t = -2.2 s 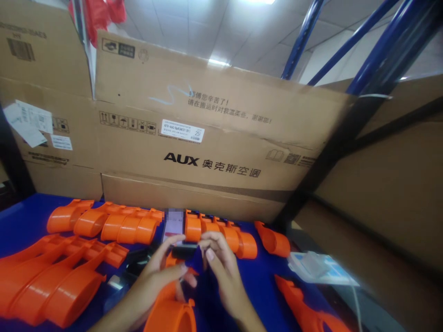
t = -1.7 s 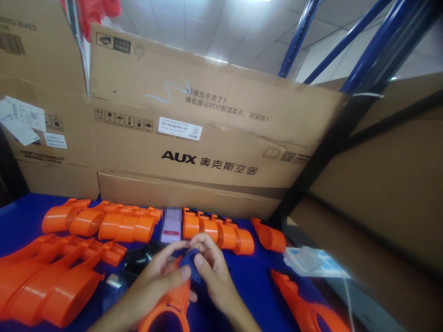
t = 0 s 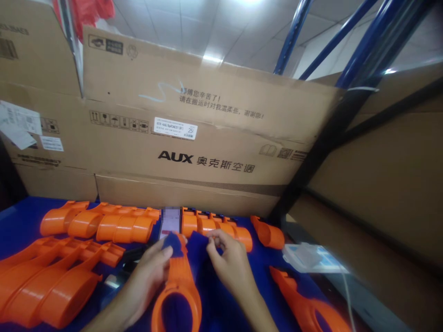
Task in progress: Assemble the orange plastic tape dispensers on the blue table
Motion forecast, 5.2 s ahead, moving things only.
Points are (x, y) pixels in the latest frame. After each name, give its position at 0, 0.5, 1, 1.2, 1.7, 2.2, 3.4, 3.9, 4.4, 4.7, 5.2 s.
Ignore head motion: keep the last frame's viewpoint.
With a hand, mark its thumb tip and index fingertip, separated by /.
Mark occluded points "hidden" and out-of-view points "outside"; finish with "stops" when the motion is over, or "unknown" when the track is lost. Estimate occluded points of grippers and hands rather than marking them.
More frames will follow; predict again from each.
orange plastic tape dispenser: (177, 290) (172, 284) (186, 284) (194, 274) (193, 266) (188, 256) (180, 240) (180, 239) (193, 275) (196, 281) (183, 241)
blue plastic side cover: (198, 249) (188, 246) (194, 245) (200, 244) (199, 249) (201, 250) (191, 253) (190, 252) (204, 244) (192, 249) (176, 224)
left hand: (174, 245)/(182, 236) (167, 237)/(185, 234) (170, 247)/(178, 230) (172, 253)/(172, 231) (178, 256)/(172, 228) (176, 261)/(172, 226) (176, 255)/(171, 237) (176, 252)/(171, 232) (179, 273)/(174, 229) (179, 263)/(179, 236) (167, 234)/(164, 228)
right hand: (210, 239)/(205, 240) (194, 252)/(192, 234) (195, 253)/(190, 230) (201, 253)/(196, 233) (197, 257)/(192, 236) (197, 261)/(199, 227) (190, 262)/(186, 239) (190, 262)/(187, 236) (208, 250)/(191, 242) (205, 242)/(191, 247) (194, 261)/(193, 245)

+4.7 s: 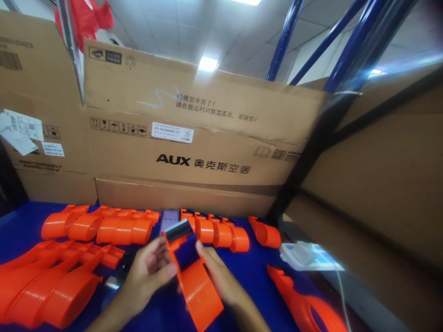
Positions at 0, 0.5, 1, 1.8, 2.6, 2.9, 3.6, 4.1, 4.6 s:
orange plastic tape dispenser: (194, 279) (180, 241) (238, 214) (253, 231) (254, 241) stops
orange plastic tape dispenser: (143, 229) (143, 229) (143, 229) (143, 229) (141, 229) (146, 229) (191, 268) (174, 276) (144, 259)
blue plastic side cover: (190, 249) (174, 225) (231, 197) hidden hidden hidden hidden hidden hidden
left hand: (177, 262)/(177, 237) (165, 235)/(163, 229) (168, 241)/(168, 225) (150, 235)/(152, 219) (154, 231)/(160, 219) (161, 239)/(170, 235) (180, 325)/(189, 270) (175, 245)/(182, 232) (153, 227)/(154, 229)
right hand: (202, 241)/(189, 248) (191, 260)/(191, 245) (238, 220)/(245, 216) (248, 224)/(258, 225) (258, 219)/(261, 217) (241, 226)/(237, 219) (207, 224)/(205, 223) (197, 234)/(196, 240) (186, 274)/(181, 275)

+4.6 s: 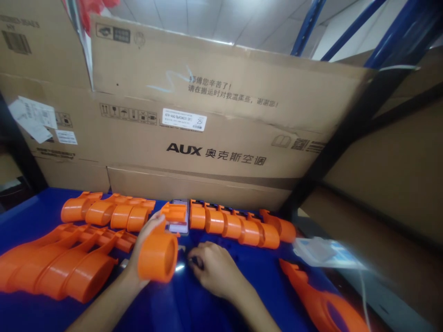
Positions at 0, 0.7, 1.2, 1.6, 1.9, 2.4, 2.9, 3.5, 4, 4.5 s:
orange plastic tape dispenser: (161, 247) (171, 254) (180, 271) (184, 272) (182, 272) (179, 272) (176, 272) (178, 271) (183, 274) (184, 271)
small metal cutter blade: (195, 262) (205, 240) (208, 223) (209, 222) (207, 223) (208, 225) (207, 226) (207, 225) (204, 227) (201, 224)
left hand: (166, 215)/(166, 217) (175, 219)/(173, 213) (184, 227)/(182, 220) (185, 229)/(183, 220) (182, 227)/(181, 220) (185, 228)/(184, 223) (184, 227)/(186, 221) (184, 227)/(183, 223) (187, 232)/(186, 223) (185, 230)/(184, 220)
right hand: (197, 262)/(193, 263) (210, 247)/(213, 250) (216, 223)/(214, 219) (216, 224)/(214, 219) (213, 224)/(211, 221) (214, 223)/(213, 222) (213, 225)/(212, 224) (214, 225)/(213, 224) (210, 230)/(207, 226) (214, 227)/(210, 224)

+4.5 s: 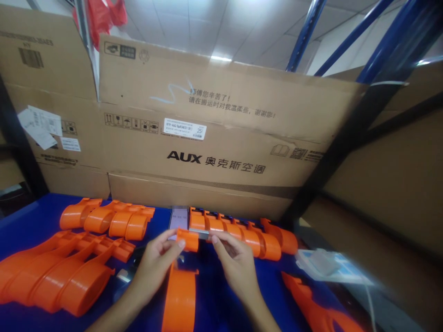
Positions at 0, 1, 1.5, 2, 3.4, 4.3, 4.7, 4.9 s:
orange plastic tape dispenser: (181, 284) hidden hidden hidden (167, 285) (161, 275) (163, 277) (163, 278)
small metal cutter blade: (199, 233) (174, 258) (178, 258) (182, 257) (176, 230) (169, 225) stops
right hand: (212, 237)/(208, 234) (182, 278)/(168, 262) (181, 278)/(174, 279) (193, 254)/(191, 250) (199, 250)/(194, 250) (207, 256)/(205, 259) (204, 263)/(199, 261) (203, 262)/(199, 264)

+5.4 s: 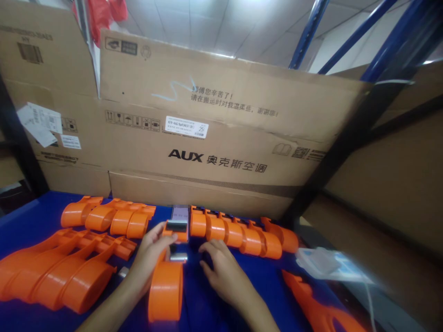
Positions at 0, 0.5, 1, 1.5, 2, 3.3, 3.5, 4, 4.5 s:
orange plastic tape dispenser: (167, 277) (169, 279) (173, 284) (178, 288) (178, 291) (178, 295) (175, 294) (171, 288) (175, 285)
small metal cutter blade: (176, 226) (178, 228) (182, 232) (187, 238) (190, 241) hidden hidden hidden hidden
left hand: (178, 232)/(177, 226) (180, 234)/(179, 226) (185, 238)/(185, 230) (189, 243)/(186, 234) (190, 246)/(188, 237) (195, 248)/(200, 237) (188, 240)/(196, 232) (177, 232)/(189, 232) (176, 230)/(193, 234)
right hand: (206, 262)/(200, 253) (203, 269)/(199, 259) (209, 240)/(210, 246) (197, 251)/(205, 258) (200, 256)/(205, 260) (199, 244)/(207, 247) (203, 241)/(203, 243) (208, 274)/(212, 279) (214, 264)/(217, 272)

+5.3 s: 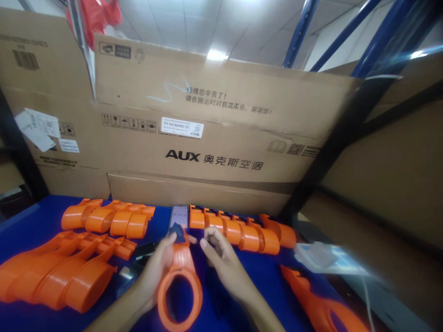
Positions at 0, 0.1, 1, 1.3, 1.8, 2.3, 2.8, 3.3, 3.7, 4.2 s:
orange plastic tape dispenser: (180, 280) (182, 280) (204, 263) (203, 260) (196, 251) (189, 235) (188, 234) (201, 243) (179, 223) (162, 215)
small metal cutter blade: hidden hidden hidden hidden hidden hidden hidden (200, 205) (187, 190) (167, 195)
blue plastic side cover: (199, 251) (197, 248) (209, 240) (209, 242) (209, 245) (203, 247) (202, 246) (212, 220) (193, 206) (170, 203)
left hand: (178, 231)/(194, 230) (180, 232)/(195, 230) (187, 247)/(183, 226) (188, 248)/(182, 225) (184, 253)/(181, 219) (184, 243)/(176, 226) (183, 239)/(174, 225) (198, 271)/(191, 227) (177, 229)/(172, 211) (167, 223)/(153, 205)
right hand: (202, 239)/(205, 241) (202, 240)/(202, 242) (213, 249)/(209, 231) (211, 250)/(207, 232) (209, 257)/(209, 225) (201, 259)/(198, 234) (201, 261)/(198, 234) (222, 233)/(214, 220) (223, 228)/(209, 220) (230, 228)/(212, 229)

